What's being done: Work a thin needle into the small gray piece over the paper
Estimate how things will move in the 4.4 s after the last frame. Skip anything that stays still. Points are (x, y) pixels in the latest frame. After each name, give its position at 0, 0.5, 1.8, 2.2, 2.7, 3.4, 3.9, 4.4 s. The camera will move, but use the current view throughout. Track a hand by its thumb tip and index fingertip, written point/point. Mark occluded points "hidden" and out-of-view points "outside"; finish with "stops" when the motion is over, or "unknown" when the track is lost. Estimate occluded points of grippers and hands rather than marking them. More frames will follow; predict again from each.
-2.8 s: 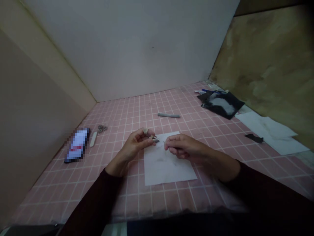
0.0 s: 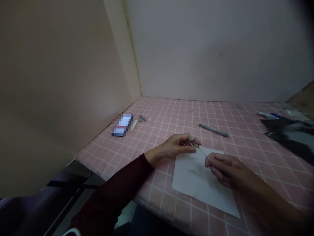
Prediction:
left hand: (199, 150)/(200, 145) (199, 149)/(200, 145) (200, 146)/(195, 148) (201, 148)/(199, 146) (201, 150)/(200, 146) (200, 146)/(193, 147) (200, 149)/(197, 148) (199, 150)/(198, 147)
right hand: (207, 157)/(207, 168) (208, 156)/(208, 167) (205, 162)/(208, 170) (206, 158)/(208, 169) (206, 157)/(207, 169) (204, 162)/(209, 171) (204, 161)/(207, 172) (208, 161)/(207, 169)

